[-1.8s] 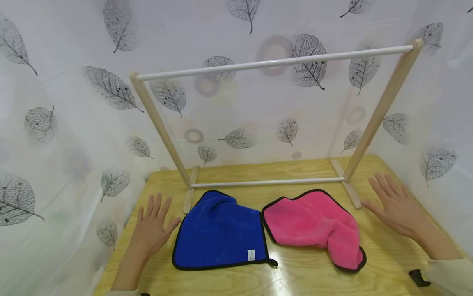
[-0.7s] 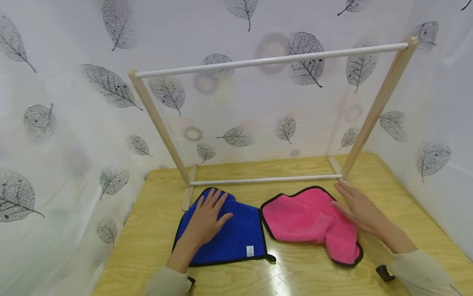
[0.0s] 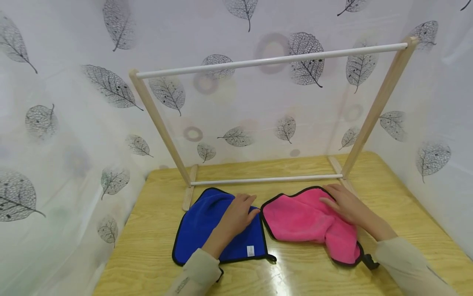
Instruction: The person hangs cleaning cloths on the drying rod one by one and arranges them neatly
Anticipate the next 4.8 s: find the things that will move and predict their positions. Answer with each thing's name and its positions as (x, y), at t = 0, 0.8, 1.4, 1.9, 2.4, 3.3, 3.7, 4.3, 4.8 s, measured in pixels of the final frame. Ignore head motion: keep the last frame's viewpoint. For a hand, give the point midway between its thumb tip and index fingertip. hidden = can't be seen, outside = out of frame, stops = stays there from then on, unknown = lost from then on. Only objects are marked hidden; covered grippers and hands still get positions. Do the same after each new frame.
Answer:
pink cleaning cloth: (312, 221) (312, 221) (312, 221) (312, 221) (312, 220) (313, 213) (313, 212) (311, 205) (311, 198)
left hand: (257, 204) (264, 207) (265, 208) (265, 209) (265, 208) (266, 195) (266, 191) (263, 179) (259, 169)
right hand: (321, 193) (320, 192) (318, 191) (315, 191) (320, 186) (341, 181) (345, 180) (349, 174) (352, 169)

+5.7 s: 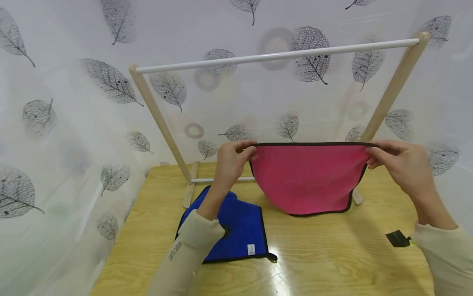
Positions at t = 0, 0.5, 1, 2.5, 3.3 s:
pink cleaning cloth: (308, 177) (311, 159) (318, 147) (328, 112) (327, 91)
left hand: (256, 146) (257, 131) (260, 112) (266, 68) (264, 48)
right hand: (366, 150) (375, 131) (391, 108) (415, 54) (415, 28)

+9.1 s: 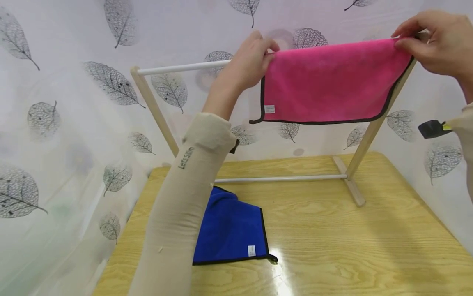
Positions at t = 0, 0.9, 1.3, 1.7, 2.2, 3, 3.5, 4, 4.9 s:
pink cleaning cloth: (330, 82) (335, 81) (334, 78) stops
left hand: (277, 53) (274, 51) (271, 57) (272, 55) (273, 55) (273, 54) (274, 54) (274, 54) (247, 64)
right hand: (399, 36) (402, 42) (404, 33) (406, 39) (404, 38) (407, 37) (407, 38) (403, 36) (429, 40)

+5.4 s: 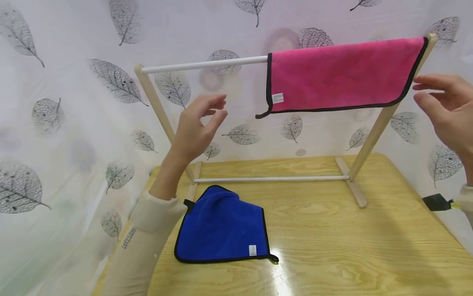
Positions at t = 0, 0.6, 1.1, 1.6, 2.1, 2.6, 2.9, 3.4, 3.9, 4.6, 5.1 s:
blue cleaning cloth: (222, 230) (222, 230) (222, 230) (222, 230) (222, 230) (222, 230) (222, 230) (225, 231) (232, 234) (245, 236) (243, 238)
left hand: (225, 104) (208, 145) (197, 173) (196, 188) (199, 193) (205, 196) (210, 196) (213, 199) (216, 202) (219, 206) (220, 208)
right hand: (418, 83) (380, 136) (346, 169) (309, 193) (282, 208) (267, 223) (262, 229) (260, 239) (273, 244) (293, 250) (288, 237)

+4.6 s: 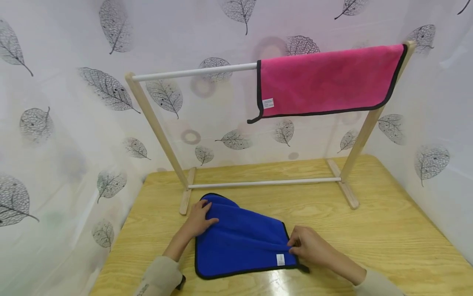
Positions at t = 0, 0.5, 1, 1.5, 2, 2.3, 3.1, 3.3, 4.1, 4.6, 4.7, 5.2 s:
right hand: (288, 253) (282, 240) (274, 223) (273, 219) (263, 241) (262, 246) (260, 221) (260, 221) (274, 206) stops

